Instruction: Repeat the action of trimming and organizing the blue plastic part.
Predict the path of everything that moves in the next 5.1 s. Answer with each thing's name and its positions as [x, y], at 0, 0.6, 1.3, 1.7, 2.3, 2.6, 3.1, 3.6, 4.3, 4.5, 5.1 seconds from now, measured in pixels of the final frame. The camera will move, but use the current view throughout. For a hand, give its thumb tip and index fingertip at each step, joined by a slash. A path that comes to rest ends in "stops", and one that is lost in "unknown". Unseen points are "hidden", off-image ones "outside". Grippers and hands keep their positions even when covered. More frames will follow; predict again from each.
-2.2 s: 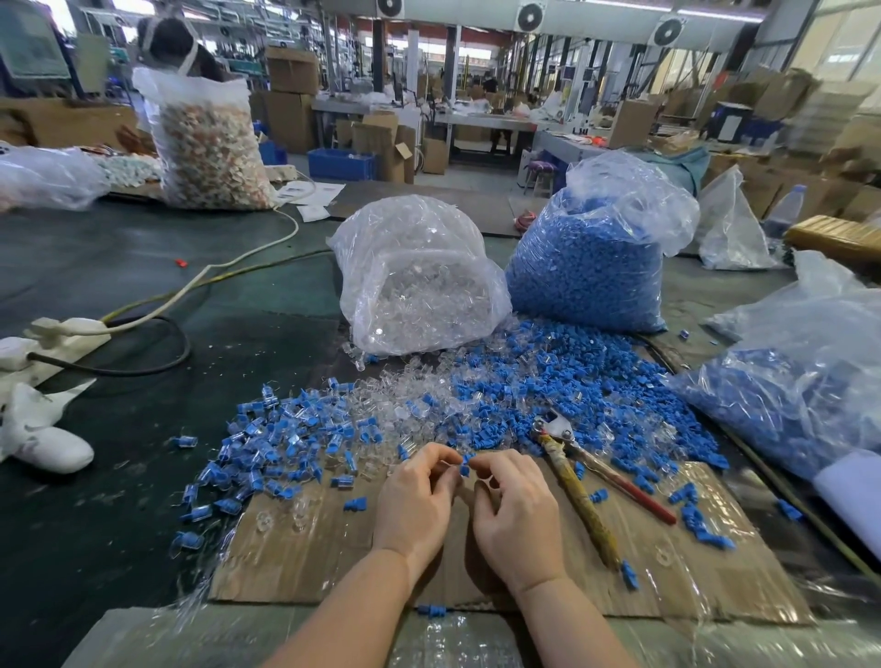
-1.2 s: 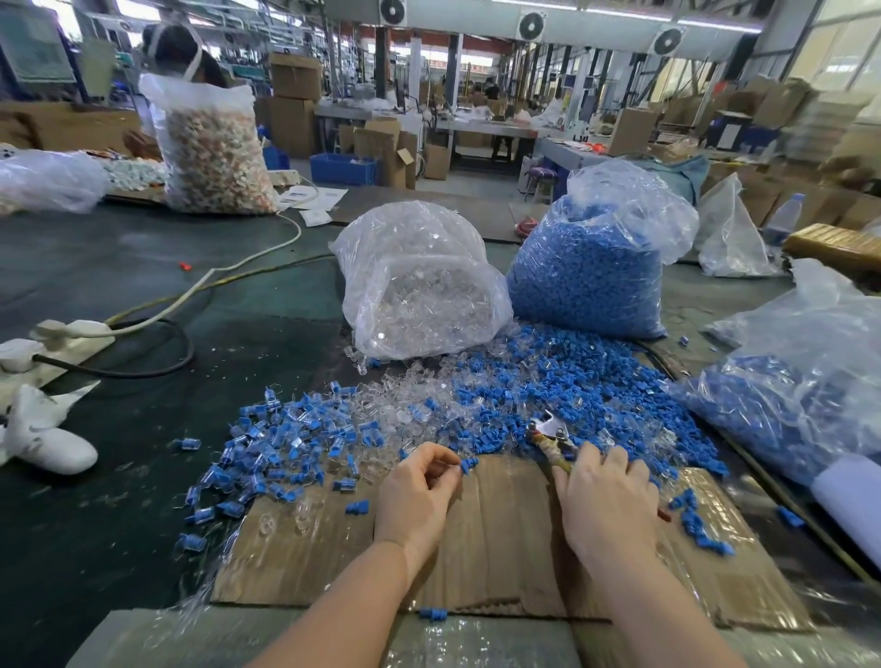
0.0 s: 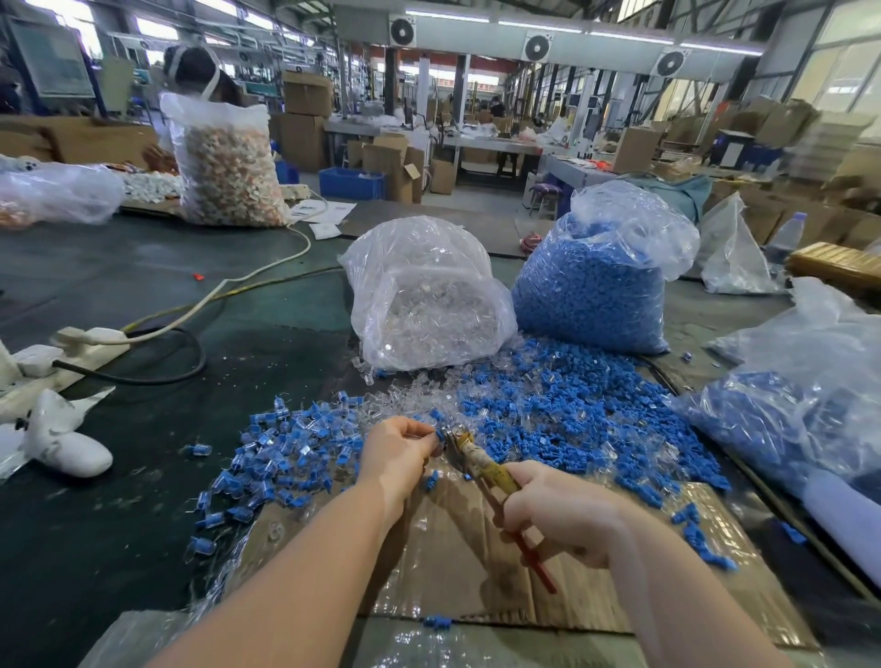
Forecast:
pliers with red and yellow taped handles: [493, 485] [495, 485] [587, 472] [583, 473] [597, 485] stops
left hand: [434, 434]/[436, 430] [434, 437]/[439, 431] [312, 422]/[325, 409] [450, 461]/[458, 441] [468, 481]/[474, 439] [464, 480]/[468, 440] [454, 474]/[446, 425] [472, 486]/[472, 452] [469, 490]/[468, 469] [471, 488]/[472, 473] [476, 492]/[473, 465]
right hand: [505, 528]/[486, 508] [498, 518]/[481, 505] [562, 481]/[607, 445] [563, 479]/[607, 449] [546, 472]/[554, 431] [495, 457]/[489, 419] [482, 458]/[451, 426] [492, 477]/[469, 459] [481, 498]/[482, 495] [483, 502]/[484, 498] [490, 501]/[480, 474]

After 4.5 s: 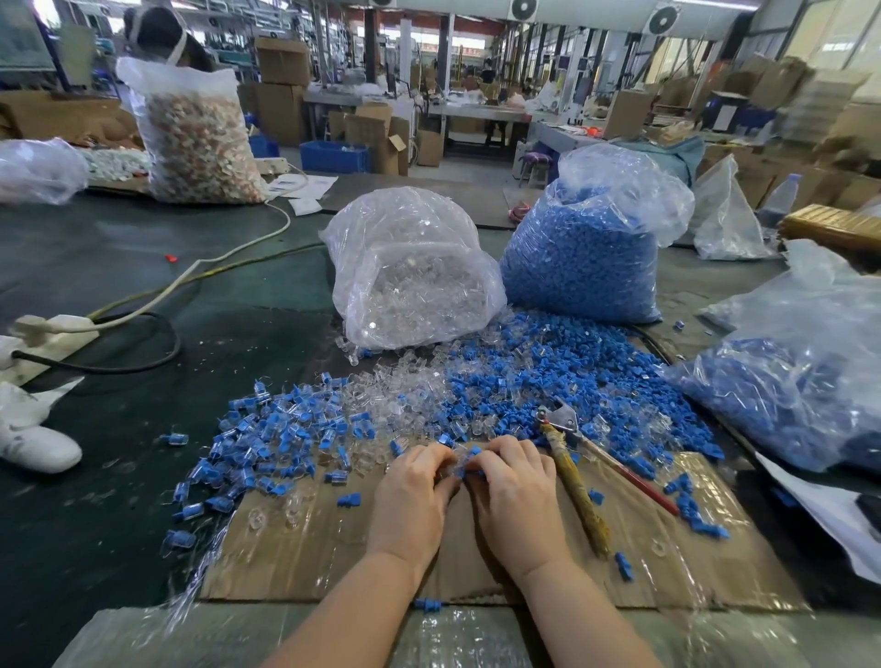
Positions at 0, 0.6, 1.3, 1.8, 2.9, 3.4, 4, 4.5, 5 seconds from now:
pliers with red and yellow taped handles: [589, 470] [589, 470] [589, 470] [589, 470] [589, 470] [589, 470] [568, 446] [498, 466] [493, 467]
small blue and clear plastic part: [460, 471] [466, 460] [466, 463] [461, 465] [459, 469] [456, 467] [453, 448] [444, 423] [432, 414]
left hand: [460, 468]/[460, 453] [466, 472]/[462, 444] [456, 462]/[461, 453] [450, 458]/[457, 458] [451, 461]/[461, 462] [453, 464]/[456, 460] [450, 443]/[449, 439] [439, 415]/[441, 413] [425, 411]/[427, 410]
right hand: [473, 481]/[473, 477] [480, 480]/[469, 453] [480, 467]/[480, 467] [469, 471]/[476, 481] [458, 481]/[462, 464] [503, 464]/[514, 441] [563, 454]/[591, 425] [489, 448]/[487, 473] [504, 510]/[480, 487]

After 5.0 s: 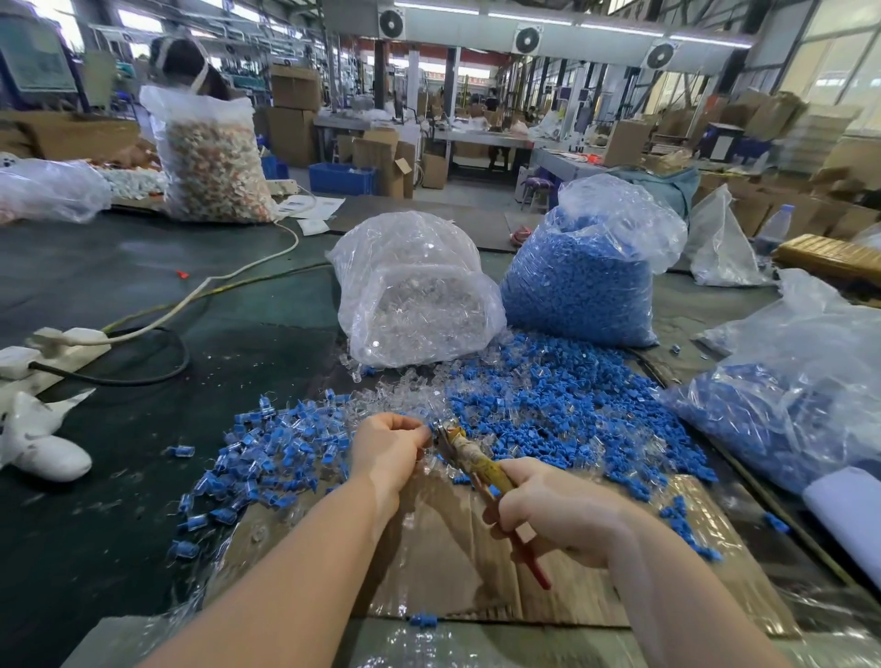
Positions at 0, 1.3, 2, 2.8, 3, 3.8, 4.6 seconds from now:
pliers with red and yellow taped handles: [489, 481] [529, 455] [567, 464] [588, 481] stops
small blue and clear plastic part: [432, 431] [419, 447] hidden hidden hidden hidden hidden
small blue and clear plastic part: hidden hidden hidden [472, 476] [474, 479] [466, 480] [461, 492]
left hand: [425, 428]/[427, 427] [415, 443]/[421, 439] [454, 473]/[456, 436] [455, 479]/[463, 444] [458, 481]/[463, 451] [449, 482]/[455, 469] [454, 490]/[465, 486]
right hand: [499, 526]/[477, 503] [505, 470]/[532, 447] [553, 470]/[590, 436] [484, 483]/[475, 470] [484, 485]/[478, 483] [476, 486]/[478, 493] [458, 504]/[474, 512]

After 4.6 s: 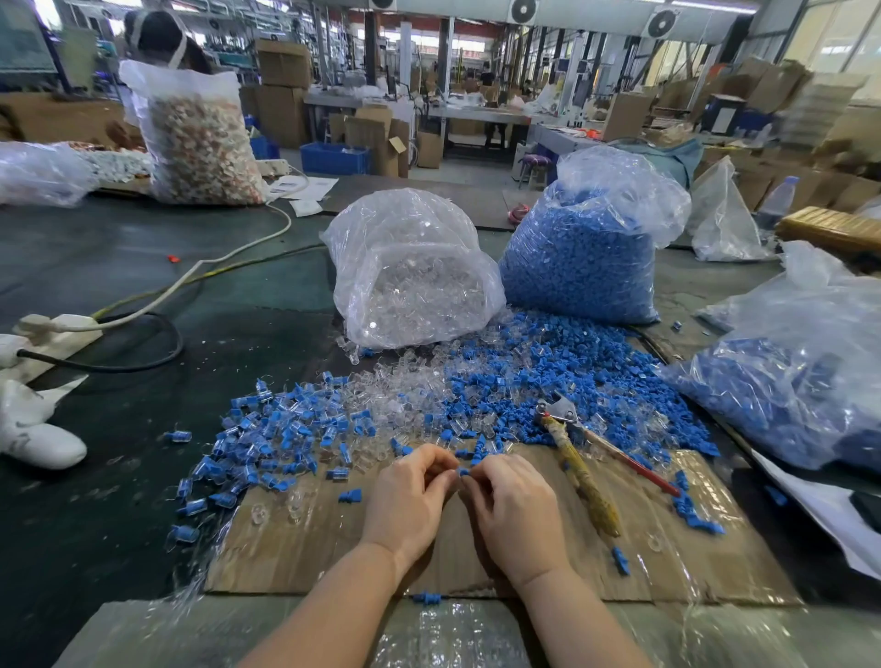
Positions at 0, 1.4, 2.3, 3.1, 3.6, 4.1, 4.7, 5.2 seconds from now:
pliers with red and yellow taped handles: [591, 460] [591, 460] [501, 447] [484, 474] [484, 474] [493, 479] [489, 474] [495, 468]
small blue and clear plastic part: [463, 471] [456, 471] [441, 432] [428, 422] [429, 422] [437, 431] [433, 421] [432, 411]
left hand: [455, 470]/[466, 466] [453, 468]/[459, 462] [440, 439]/[440, 430] [419, 428]/[424, 421] [420, 424]/[424, 417] [428, 435]/[431, 428] [421, 424]/[427, 417] [422, 418]/[425, 408]
right hand: [460, 483]/[476, 491] [513, 462]/[524, 443] [494, 448]/[510, 479] [509, 529]/[483, 504] [502, 516]/[475, 504] [515, 511]/[479, 472] [515, 520]/[474, 470] [508, 534]/[474, 484]

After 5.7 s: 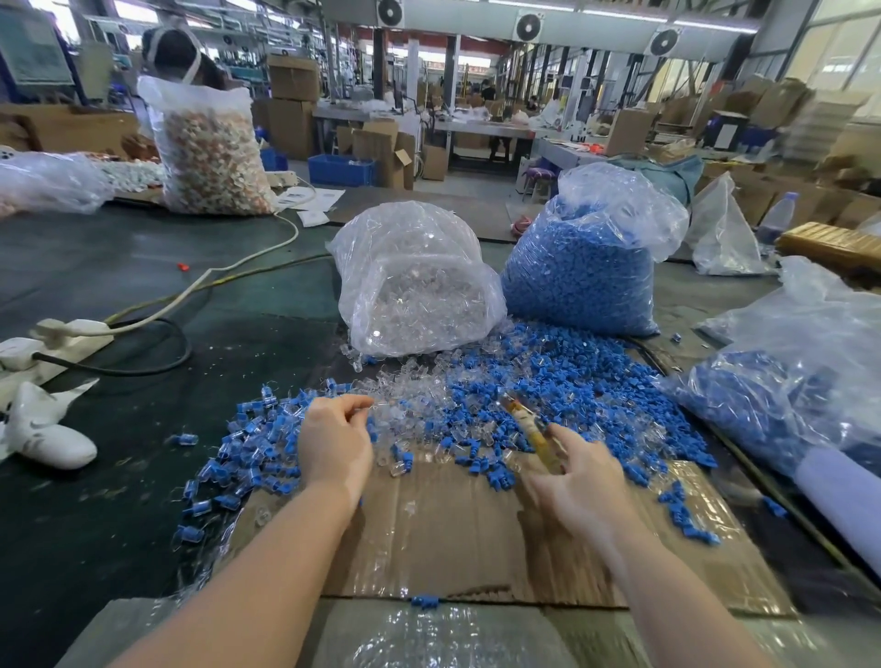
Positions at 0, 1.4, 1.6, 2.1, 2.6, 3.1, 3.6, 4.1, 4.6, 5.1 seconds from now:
pliers with red and yellow taped handles: [541, 443] [597, 472] stops
left hand: [357, 401]/[367, 392] [461, 468]/[464, 454] [459, 468]/[466, 441] [448, 467]/[462, 460] [462, 474]/[466, 462] [455, 473]/[462, 472] [464, 479]/[470, 476] stops
right hand: [523, 470]/[540, 427] [508, 438]/[509, 443] [478, 472]/[481, 475] [486, 483]/[493, 479] [492, 472]/[493, 469] [479, 480]/[482, 487] [477, 489]/[482, 489] [470, 498]/[478, 489] [463, 494]/[472, 484] [470, 497]/[481, 499]

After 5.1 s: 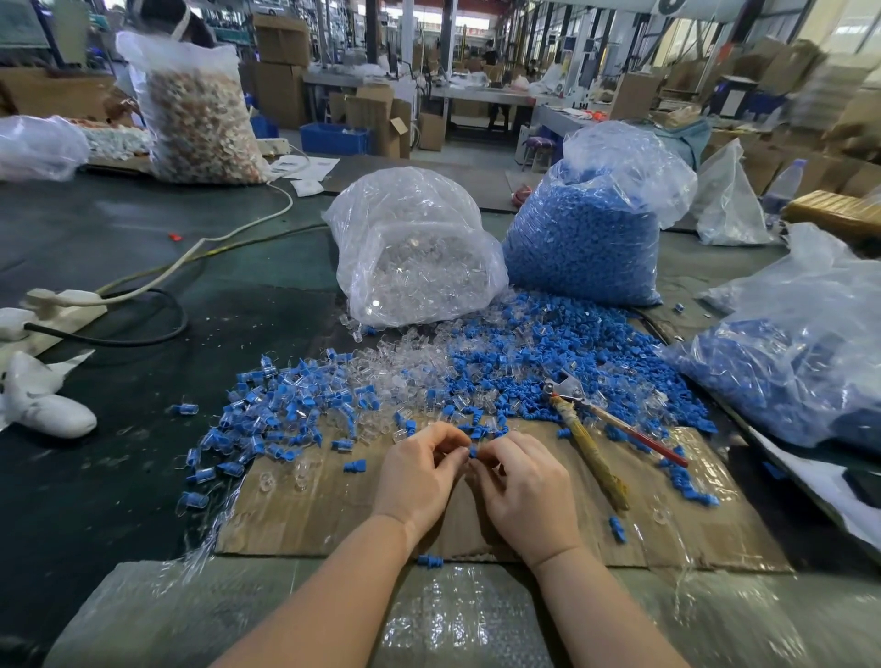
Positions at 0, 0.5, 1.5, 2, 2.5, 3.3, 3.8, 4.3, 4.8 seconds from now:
pliers with red and yellow taped handles: [600, 438] [600, 438] [582, 426] [551, 398] [509, 419] [492, 431] [496, 436] [494, 436] [590, 422]
small blue and clear plastic part: [472, 452] [473, 451] [469, 448] [466, 446] [453, 402] [438, 382] [440, 386] [432, 383] hidden
left hand: [466, 448]/[475, 443] [467, 448]/[478, 441] [466, 446]/[474, 439] [462, 443]/[470, 437] [450, 406]/[453, 399] [430, 384]/[436, 379] [432, 382]/[438, 380] [421, 381]/[425, 375] [315, 378]/[325, 372]
right hand: [473, 463]/[485, 464] [472, 460]/[484, 469] [577, 431]/[623, 405] [553, 405]/[578, 391] [500, 449]/[506, 452] [509, 486]/[487, 461] [507, 476]/[489, 447] [495, 489]/[472, 442] [570, 430]/[612, 397]

